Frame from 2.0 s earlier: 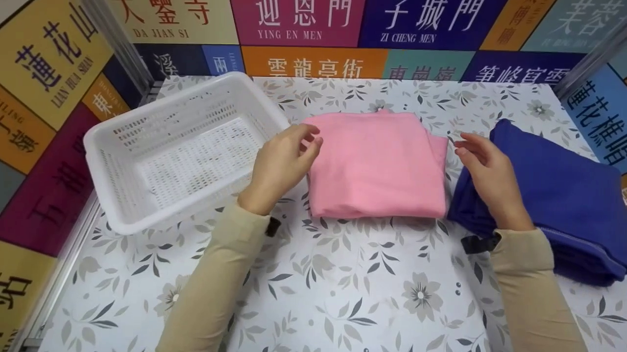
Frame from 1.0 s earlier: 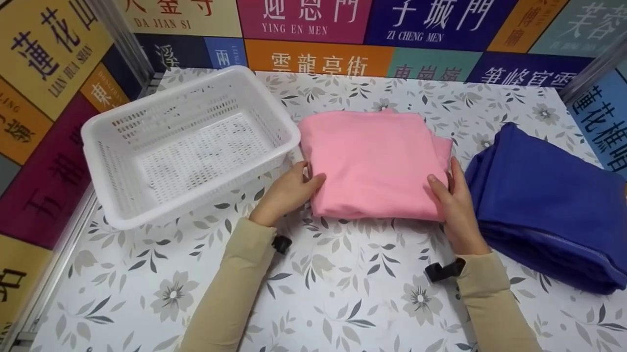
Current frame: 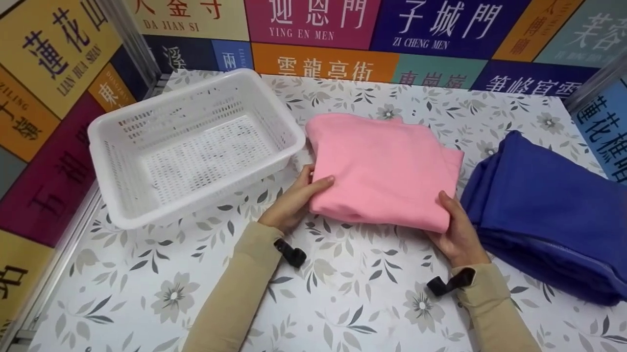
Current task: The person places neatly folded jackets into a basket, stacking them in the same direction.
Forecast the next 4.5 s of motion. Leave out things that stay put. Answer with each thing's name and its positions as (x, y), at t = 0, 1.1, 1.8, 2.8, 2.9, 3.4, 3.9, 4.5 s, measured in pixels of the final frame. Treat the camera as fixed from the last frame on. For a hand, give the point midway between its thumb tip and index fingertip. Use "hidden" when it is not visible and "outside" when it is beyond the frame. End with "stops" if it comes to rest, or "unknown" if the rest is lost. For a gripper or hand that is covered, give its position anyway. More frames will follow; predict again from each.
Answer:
folded pink jacket: (382, 172) (378, 173) (388, 166) (392, 143) (392, 140) (375, 133) (345, 119) (311, 107)
left hand: (337, 168) (326, 171) (332, 165) (329, 145) (328, 143) (312, 132) (279, 123) (246, 119)
right hand: (442, 184) (423, 195) (435, 188) (451, 171) (455, 169) (439, 158) (413, 143) (381, 123)

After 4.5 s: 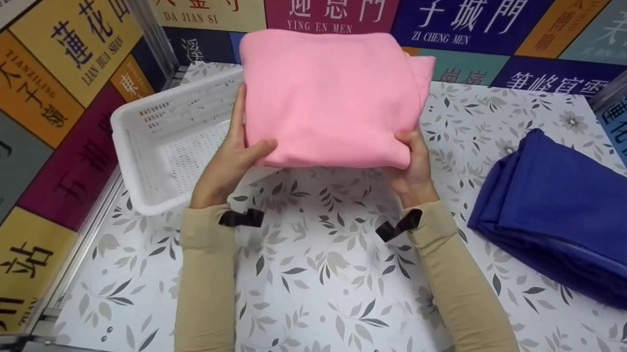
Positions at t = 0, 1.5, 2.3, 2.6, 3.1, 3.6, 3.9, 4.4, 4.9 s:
folded pink jacket: (331, 99) (240, 101) (207, 126) (206, 125) (201, 127) (200, 127) (200, 127) (209, 126) (209, 126)
left hand: (266, 110) (188, 122) (166, 146) (176, 147) (185, 150) (188, 158) (189, 158) (219, 143) (266, 140)
right hand: (400, 117) (310, 95) (268, 102) (265, 103) (269, 101) (273, 110) (274, 110) (290, 109) (341, 119)

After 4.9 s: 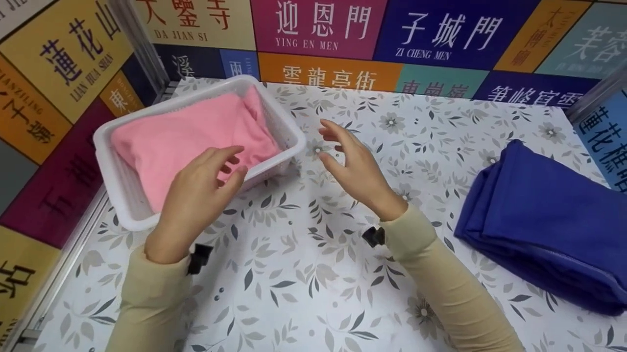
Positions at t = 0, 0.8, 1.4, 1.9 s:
left hand: (252, 155) (325, 170) (373, 176) (401, 183)
right hand: (326, 133) (451, 171) (525, 187) (562, 199)

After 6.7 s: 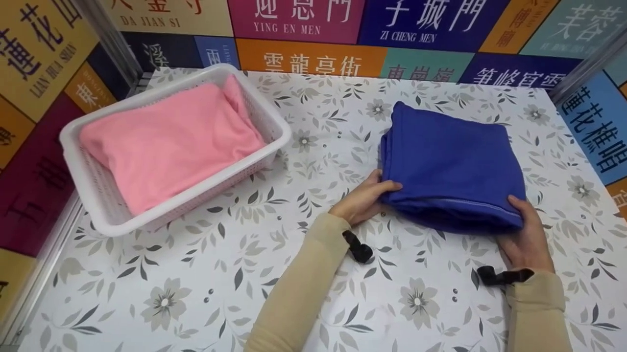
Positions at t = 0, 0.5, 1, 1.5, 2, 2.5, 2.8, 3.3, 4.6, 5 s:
folded dark blue jacket: (453, 166) (435, 165) (417, 165) (402, 162) (387, 157) (371, 150) (367, 147) (362, 142) (366, 126) (361, 115)
left hand: (404, 176) (386, 175) (369, 176) (359, 175) (346, 170) (329, 163) (324, 158) (319, 155) (321, 147) (313, 141)
right hand: (514, 185) (495, 182) (478, 180) (464, 172) (449, 161) (436, 151) (431, 147) (426, 140) (438, 133) (437, 127)

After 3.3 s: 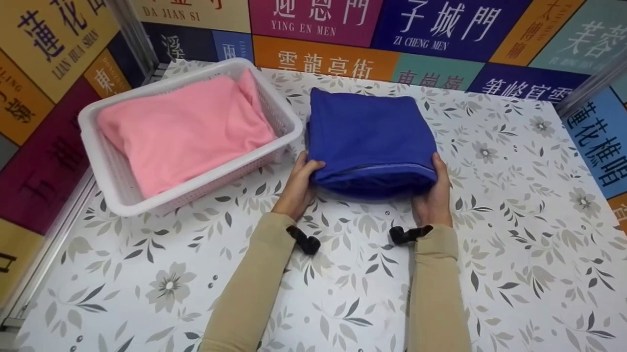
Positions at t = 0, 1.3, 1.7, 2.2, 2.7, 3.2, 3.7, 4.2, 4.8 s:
folded dark blue jacket: (371, 142) (377, 126) (374, 114) (361, 98) (340, 87) (303, 79) (267, 75) (236, 75) (208, 79)
left hand: (329, 152) (332, 144) (326, 137) (310, 126) (287, 116) (257, 115) (225, 114) (190, 114) (161, 125)
right hand: (435, 144) (447, 137) (447, 131) (444, 119) (429, 108) (398, 94) (359, 97) (328, 100) (302, 102)

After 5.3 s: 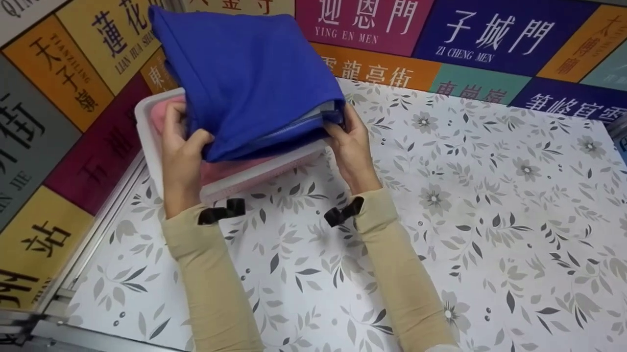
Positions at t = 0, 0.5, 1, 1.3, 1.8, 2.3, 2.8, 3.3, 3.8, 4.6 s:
folded dark blue jacket: (250, 83) (247, 94) (237, 104) (235, 106) (235, 113) (235, 116) (233, 116) (239, 116) stops
left hand: (210, 123) (207, 124) (197, 125) (193, 127) (187, 112) (189, 119) (194, 127) (202, 103) (238, 95) (324, 123)
right hand: (336, 104) (326, 106) (315, 113) (311, 114) (312, 112) (314, 112) (318, 119) (323, 127) (332, 138) (366, 162)

